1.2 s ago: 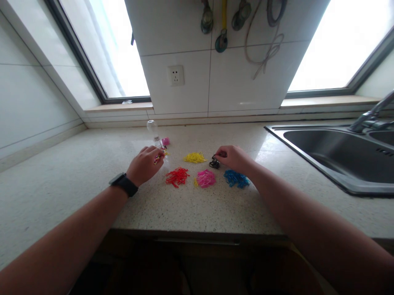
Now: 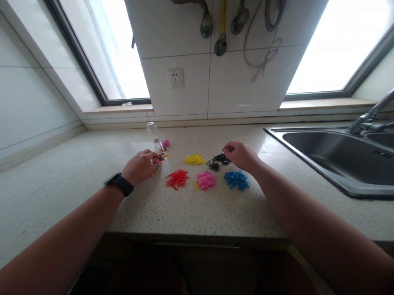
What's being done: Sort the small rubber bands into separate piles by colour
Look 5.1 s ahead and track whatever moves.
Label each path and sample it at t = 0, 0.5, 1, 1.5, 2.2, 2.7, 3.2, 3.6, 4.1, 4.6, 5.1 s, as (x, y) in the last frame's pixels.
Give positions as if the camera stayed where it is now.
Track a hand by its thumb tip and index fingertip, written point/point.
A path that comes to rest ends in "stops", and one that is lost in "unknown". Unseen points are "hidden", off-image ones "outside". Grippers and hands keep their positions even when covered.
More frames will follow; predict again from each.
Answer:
right hand: (224, 151)/(223, 152) (221, 159)/(212, 157) (218, 159)/(211, 159) (219, 158)/(214, 161) (221, 159)/(217, 162) (226, 160)/(220, 155) (226, 157)/(220, 153) (224, 157)/(217, 155) (218, 166)/(210, 169) (222, 158)/(218, 162) (215, 168)/(214, 167)

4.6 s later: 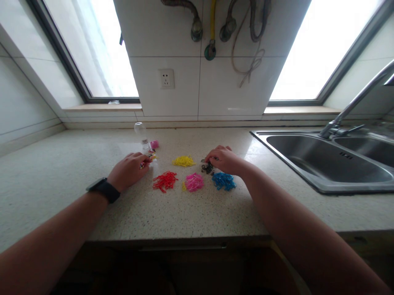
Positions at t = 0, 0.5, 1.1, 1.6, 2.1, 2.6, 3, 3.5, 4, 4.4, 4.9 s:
left hand: (149, 164)/(150, 163) (149, 164)/(150, 164) (149, 164)/(150, 164) (148, 164)/(149, 163) (135, 155)/(139, 154) (141, 162)/(142, 161) (142, 162)/(140, 165) (141, 163)/(140, 165) (142, 160)/(139, 164) (143, 163)/(140, 164) (143, 157)/(141, 159)
right hand: (211, 159)/(207, 163) (204, 169)/(203, 169) (207, 163)/(212, 174) (213, 150)/(212, 158) (222, 143)/(220, 151) (216, 148)/(216, 157) (214, 150)/(215, 158) (213, 152)/(214, 160) (209, 154)/(212, 163) (209, 149)/(211, 161) (212, 147)/(210, 160)

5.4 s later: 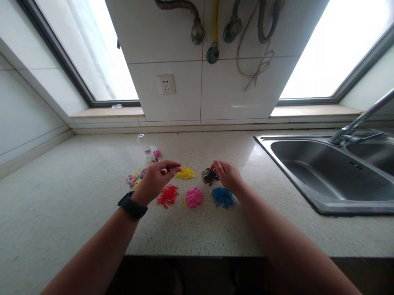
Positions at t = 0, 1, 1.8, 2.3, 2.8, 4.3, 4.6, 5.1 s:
pink rubber band: (181, 167) (197, 179) (196, 178) (195, 182) (194, 183) (193, 189) hidden hidden
left hand: (180, 170)/(180, 168) (194, 181)/(195, 179) (193, 181)/(194, 178) (191, 185)/(192, 183) (191, 187)/(191, 184) (168, 176)/(171, 177) (171, 173)/(173, 175) (172, 172)/(174, 174)
right hand: (214, 162)/(211, 171) (199, 183)/(199, 180) (199, 182)/(199, 180) (198, 184)/(198, 183) (197, 186)/(198, 184) (196, 191)/(194, 191) (185, 211)/(183, 199) (184, 204)/(184, 203)

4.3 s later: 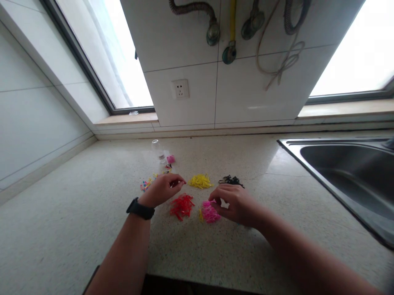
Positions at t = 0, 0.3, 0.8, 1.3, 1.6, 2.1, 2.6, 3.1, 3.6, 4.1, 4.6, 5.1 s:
yellow rubber band: (201, 216) (200, 215) (197, 210) (201, 181) hidden hidden hidden hidden hidden hidden hidden hidden
small yellowish rubber band: hidden hidden hidden hidden hidden hidden hidden hidden hidden (150, 181) (152, 176) (211, 175)
left hand: (182, 184)/(185, 185) (184, 181)/(187, 183) (186, 180)/(188, 182) (185, 179)/(187, 181) (183, 178)/(186, 180) (177, 174)/(179, 174) (179, 176)/(181, 176) (146, 177)/(148, 174) (149, 183)/(150, 183) (151, 181)/(150, 182) (152, 178)/(151, 178) (210, 178)/(209, 178)
right hand: (213, 204)/(211, 204) (202, 227)/(198, 211) (200, 217)/(199, 216) (204, 184)/(200, 180) (218, 174)/(214, 176) (248, 159)/(243, 161) (255, 164)/(253, 168) (256, 163)/(256, 170) (253, 162)/(252, 167) (248, 161)/(245, 165) (244, 163)/(239, 165) (222, 181)/(218, 176)

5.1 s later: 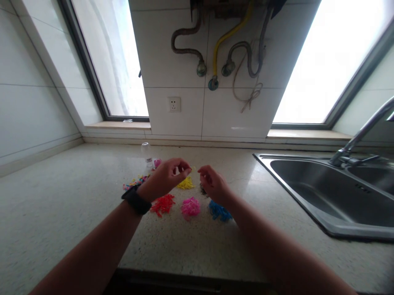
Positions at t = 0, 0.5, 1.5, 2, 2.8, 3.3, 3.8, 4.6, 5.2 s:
small yellowish rubber band: (191, 170) (194, 178) (195, 176) (189, 168) hidden hidden hidden hidden hidden
black rubber band: hidden hidden hidden hidden hidden (151, 174) (156, 168) (182, 175) (183, 176)
left hand: (190, 171)/(190, 173) (193, 178)/(191, 181) (184, 173)/(185, 177) (174, 171)/(176, 174) (150, 169)/(150, 170) (150, 175)/(153, 173) (155, 170)/(155, 171) (183, 178)/(183, 178) (181, 178)/(181, 178)
right hand: (202, 179)/(199, 174) (196, 180)/(196, 179) (196, 178)/(195, 179) (190, 168)/(192, 173) (211, 162)/(210, 168) (210, 163)/(209, 169) (210, 163)/(209, 169) (181, 181)/(183, 178) (183, 179)/(183, 178)

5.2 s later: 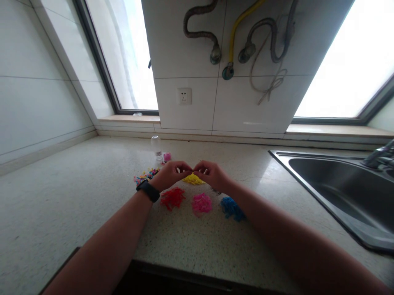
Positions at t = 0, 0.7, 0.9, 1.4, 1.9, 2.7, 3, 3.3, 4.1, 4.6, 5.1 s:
black rubber band: (193, 170) (194, 168) (195, 168) (194, 168) (196, 169) (216, 164) (216, 172) (224, 177) hidden hidden hidden
left hand: (192, 172)/(191, 173) (194, 171)/(192, 171) (193, 171)/(192, 171) (193, 170)/(191, 170) (196, 173)/(193, 173) (175, 158)/(183, 170) (173, 157)/(181, 169) (175, 158)/(181, 170) (177, 162)/(176, 169) (155, 158)/(152, 163) (152, 173)/(155, 172)
right hand: (194, 174)/(193, 172) (197, 171)/(197, 171) (197, 172)/(197, 172) (197, 171)/(197, 171) (198, 169)/(198, 170) (217, 165)/(218, 168) (218, 173)/(218, 175) (226, 178)/(226, 179) (221, 175)/(222, 177) stops

